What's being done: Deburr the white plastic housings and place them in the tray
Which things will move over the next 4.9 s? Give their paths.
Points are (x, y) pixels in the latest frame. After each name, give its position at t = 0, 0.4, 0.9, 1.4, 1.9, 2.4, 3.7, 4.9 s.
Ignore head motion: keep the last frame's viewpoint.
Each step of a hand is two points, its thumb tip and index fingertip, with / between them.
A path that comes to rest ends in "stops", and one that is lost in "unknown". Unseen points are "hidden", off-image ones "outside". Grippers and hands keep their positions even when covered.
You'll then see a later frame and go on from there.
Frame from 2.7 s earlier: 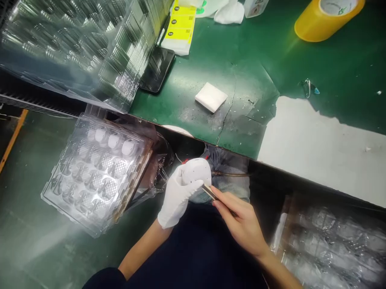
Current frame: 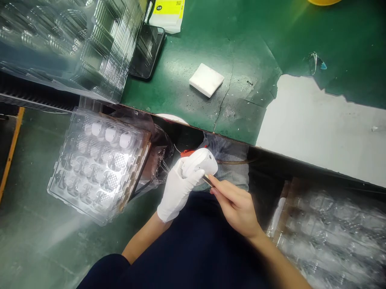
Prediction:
white plastic housing: (200, 164) (200, 165) (198, 167) (203, 171) (197, 169) (195, 165) (197, 169) (207, 183)
metal utility knife: (212, 184) (209, 185) (208, 186) (227, 171) (219, 176) (210, 187) (209, 190) (227, 174)
left hand: (204, 169)/(198, 159) (203, 169)/(200, 157) (202, 171)/(198, 161) (188, 159)/(202, 157) (206, 174)/(204, 159) (203, 172)/(196, 161) (207, 174)/(201, 164) (216, 199)/(216, 166)
right hand: (215, 189)/(205, 174) (214, 191)/(204, 177) (215, 192)/(203, 178) (214, 175)/(220, 167) (222, 182)/(218, 166) (215, 190)/(207, 177) (216, 194)/(204, 183) (223, 171)/(217, 168)

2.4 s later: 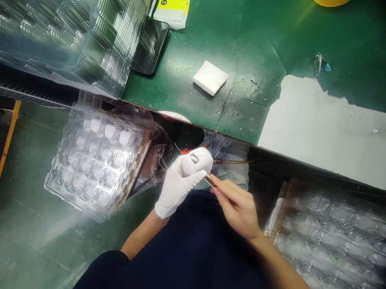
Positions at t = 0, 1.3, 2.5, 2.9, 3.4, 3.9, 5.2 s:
white plastic housing: (197, 163) (199, 168) (208, 182) (200, 170) stops
metal utility knife: (213, 185) (212, 188) (229, 173) (208, 188) (207, 189) (207, 190) (221, 177)
left hand: (205, 170)/(198, 159) (209, 172)/(203, 162) (217, 197)/(218, 164) (210, 199)/(199, 150) (209, 201)/(199, 152) (209, 202)/(198, 152) (210, 198)/(197, 152)
right hand: (216, 189)/(209, 175) (218, 193)/(206, 181) (226, 169)/(219, 167) (212, 193)/(202, 181) (212, 194)/(201, 184) (213, 194)/(202, 184) (210, 183)/(206, 174)

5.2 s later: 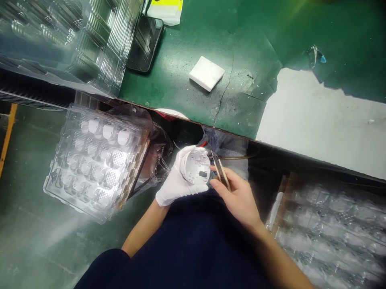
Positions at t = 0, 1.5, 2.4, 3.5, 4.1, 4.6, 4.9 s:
white plastic housing: (197, 167) (201, 171) (156, 162) (164, 165) (170, 160) (168, 157) (168, 157)
metal utility knife: (221, 172) (221, 172) (314, 114) (314, 121) stops
orange air blow gun: (201, 145) (201, 145) (201, 145) (212, 172) (223, 174) (223, 170) (227, 171)
left hand: (210, 193)/(195, 148) (211, 197)/(205, 154) (156, 171)/(157, 149) (160, 158)/(166, 157) (165, 153)/(168, 153) (168, 152)/(169, 153) (165, 150)/(171, 150)
right hand: (210, 178)/(206, 170) (205, 180)/(212, 187) (271, 134)/(275, 119) (226, 176)/(230, 182) (233, 175)/(235, 181) (232, 172)/(233, 178) (235, 173)/(237, 180)

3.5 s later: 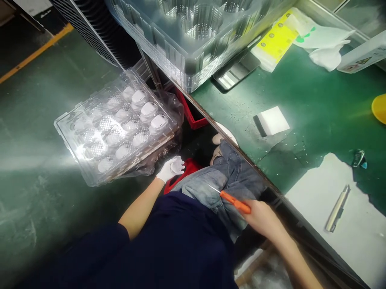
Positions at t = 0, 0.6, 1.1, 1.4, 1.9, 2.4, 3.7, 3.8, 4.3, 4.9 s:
white plastic housing: (177, 165) (187, 165) (190, 163) (193, 163) (193, 164) (193, 163) (252, 192) (256, 195) (266, 216) (270, 212)
orange air blow gun: (235, 202) (239, 207) (241, 204) (243, 207) (245, 209) (243, 208) (216, 175) stops
left hand: (177, 157)/(182, 158) (184, 156)/(186, 157) (190, 157)/(190, 158) (190, 154)/(193, 156) (194, 167)/(196, 165) (193, 162)/(191, 163) (235, 194)/(226, 175) (239, 198)/(229, 177) (231, 185)/(232, 187) (225, 176)/(233, 182)
right hand: (238, 210)/(240, 218) (244, 213)/(242, 219) (245, 210)/(243, 215) (246, 212)/(245, 219) (249, 214)/(248, 222) (247, 214)/(246, 220) (234, 190)/(233, 174) (235, 190)/(234, 175) (239, 191)/(227, 185) (253, 195)/(237, 187)

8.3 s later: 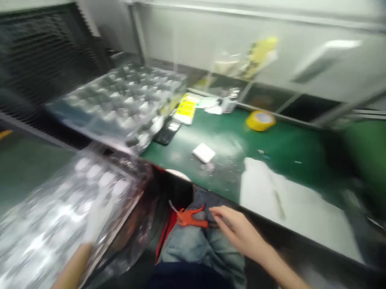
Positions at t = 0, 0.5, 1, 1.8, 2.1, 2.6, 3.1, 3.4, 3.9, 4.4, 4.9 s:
white plastic housing: hidden outside outside (197, 229) (198, 227) (202, 225) (202, 227) (202, 226) (201, 226) stops
metal utility knife: (279, 204) (279, 204) (279, 204) (273, 189) (262, 205) (209, 249) (207, 251) (207, 248) (208, 250) (205, 251) (205, 249)
right hand: (217, 216)/(208, 213) outside outside (268, 189)/(271, 182) (257, 205)/(253, 195) (216, 256)/(206, 237) (215, 258)/(205, 240) (216, 257)/(205, 238) (215, 257)/(203, 238) (214, 261)/(202, 239) (214, 259)/(200, 239)

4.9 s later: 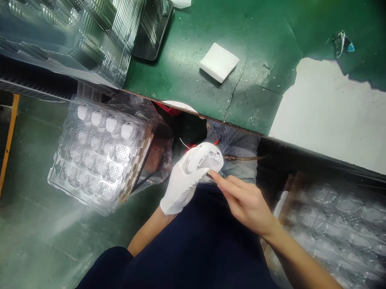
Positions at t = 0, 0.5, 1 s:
metal utility knife: (214, 178) (238, 161) (236, 159)
left hand: (212, 167)/(206, 146) (207, 161)/(203, 144) (192, 147)/(202, 145)
right hand: (224, 187)/(207, 172) (226, 162)/(229, 157) (232, 171)/(225, 164)

